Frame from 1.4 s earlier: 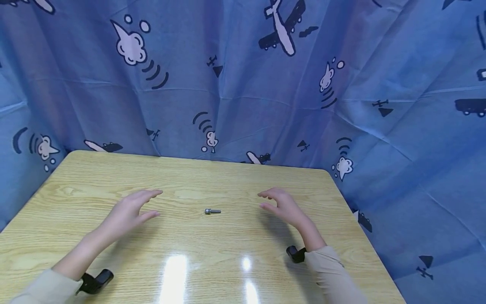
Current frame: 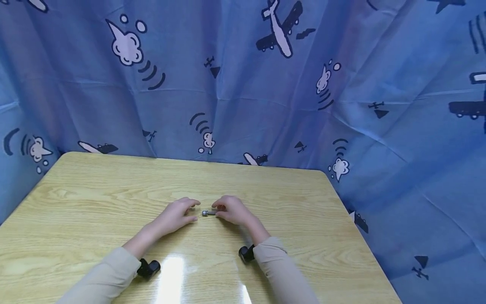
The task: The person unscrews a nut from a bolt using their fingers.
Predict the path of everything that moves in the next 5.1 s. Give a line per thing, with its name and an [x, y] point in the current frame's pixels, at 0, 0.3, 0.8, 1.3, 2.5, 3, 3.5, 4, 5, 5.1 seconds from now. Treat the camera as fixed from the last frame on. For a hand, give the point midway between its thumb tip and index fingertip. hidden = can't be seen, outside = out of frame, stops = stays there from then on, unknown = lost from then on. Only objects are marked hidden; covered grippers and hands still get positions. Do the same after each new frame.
left hand: [208, 210] [210, 210] [213, 214] [214, 215] [221, 214] [224, 213] [222, 213] [222, 215] stops

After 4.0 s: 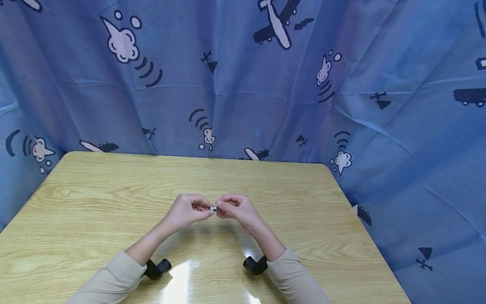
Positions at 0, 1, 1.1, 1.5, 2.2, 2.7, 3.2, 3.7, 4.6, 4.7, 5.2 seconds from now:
right hand: [225, 203] [221, 207] [220, 209] [221, 203] [218, 211] [218, 209] [217, 209] [218, 212] stops

